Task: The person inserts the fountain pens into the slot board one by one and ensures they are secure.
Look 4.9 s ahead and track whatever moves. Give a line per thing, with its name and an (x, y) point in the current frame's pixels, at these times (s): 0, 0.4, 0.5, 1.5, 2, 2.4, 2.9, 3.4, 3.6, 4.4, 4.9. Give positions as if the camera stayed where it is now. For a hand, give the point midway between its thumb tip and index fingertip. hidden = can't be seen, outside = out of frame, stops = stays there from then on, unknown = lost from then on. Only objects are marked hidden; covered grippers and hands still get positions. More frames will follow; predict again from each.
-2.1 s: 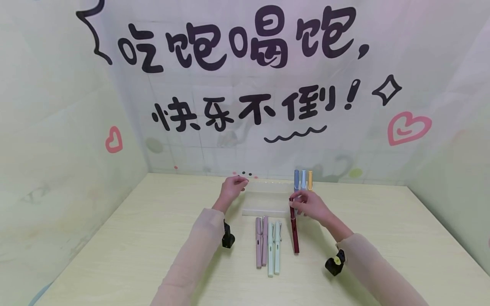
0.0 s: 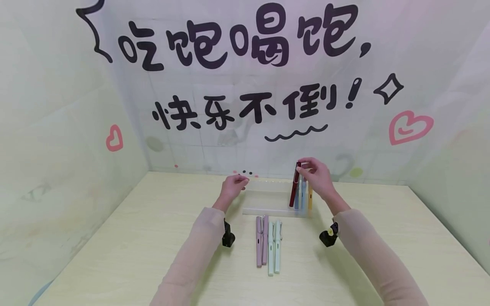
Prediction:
right hand: (291, 165) (288, 167) (287, 168) (285, 173) (284, 173) (285, 172) (284, 172) (283, 172) (283, 172) (284, 172) (284, 185)

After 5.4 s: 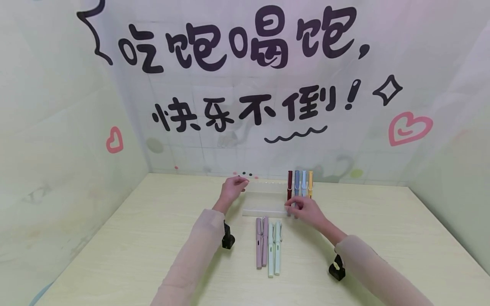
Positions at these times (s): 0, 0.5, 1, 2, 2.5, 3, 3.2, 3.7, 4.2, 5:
mint green fountain pen: (277, 248) (277, 248) (278, 249) (287, 250) (287, 246) (287, 246) (287, 244) (286, 238) (286, 228) (292, 204)
right hand: (279, 208) (272, 221) (269, 225) (271, 224) (273, 221) (272, 219) (272, 216) (273, 211) (275, 203) (283, 180)

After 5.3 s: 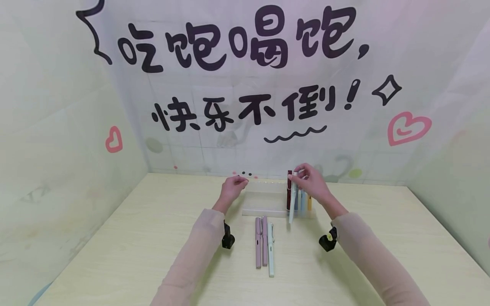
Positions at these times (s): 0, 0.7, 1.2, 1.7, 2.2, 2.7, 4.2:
mint green fountain pen: (293, 198) (290, 186) (286, 186) (285, 188) stops
right hand: (285, 175) (284, 164) (281, 165) (278, 168) (277, 172) stops

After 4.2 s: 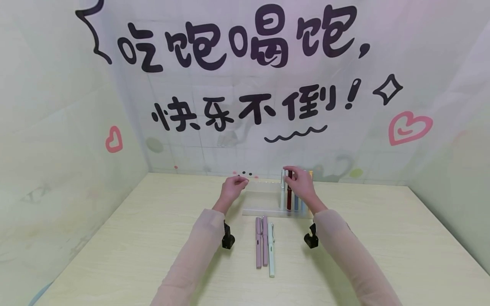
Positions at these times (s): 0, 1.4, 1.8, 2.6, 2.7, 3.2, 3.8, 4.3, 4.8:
mint green fountain pen: (271, 250) (271, 250) (271, 250) (271, 250) (271, 250) (271, 250) (281, 252) (285, 245) (284, 239)
right hand: (277, 172) (301, 173) (292, 187) (265, 224) (264, 225) (261, 228) (264, 229) (266, 220) (266, 214)

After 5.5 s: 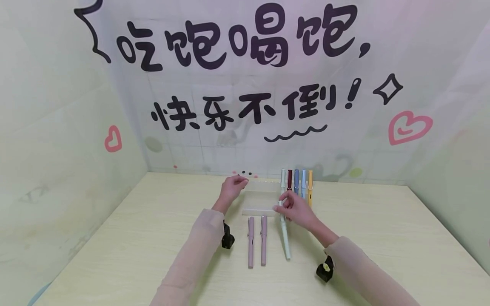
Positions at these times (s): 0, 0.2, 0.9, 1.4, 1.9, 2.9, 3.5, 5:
mint green fountain pen: (284, 231) (284, 227) (285, 211) (285, 199) (283, 189) (279, 188) stops
right hand: (270, 205) (271, 201) (275, 184) (276, 173) (277, 167) (272, 169) (270, 173) (270, 173)

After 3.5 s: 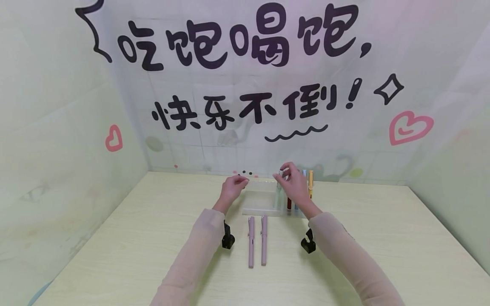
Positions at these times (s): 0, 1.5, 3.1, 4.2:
right hand: (271, 172) (271, 172) (273, 170) (266, 202)

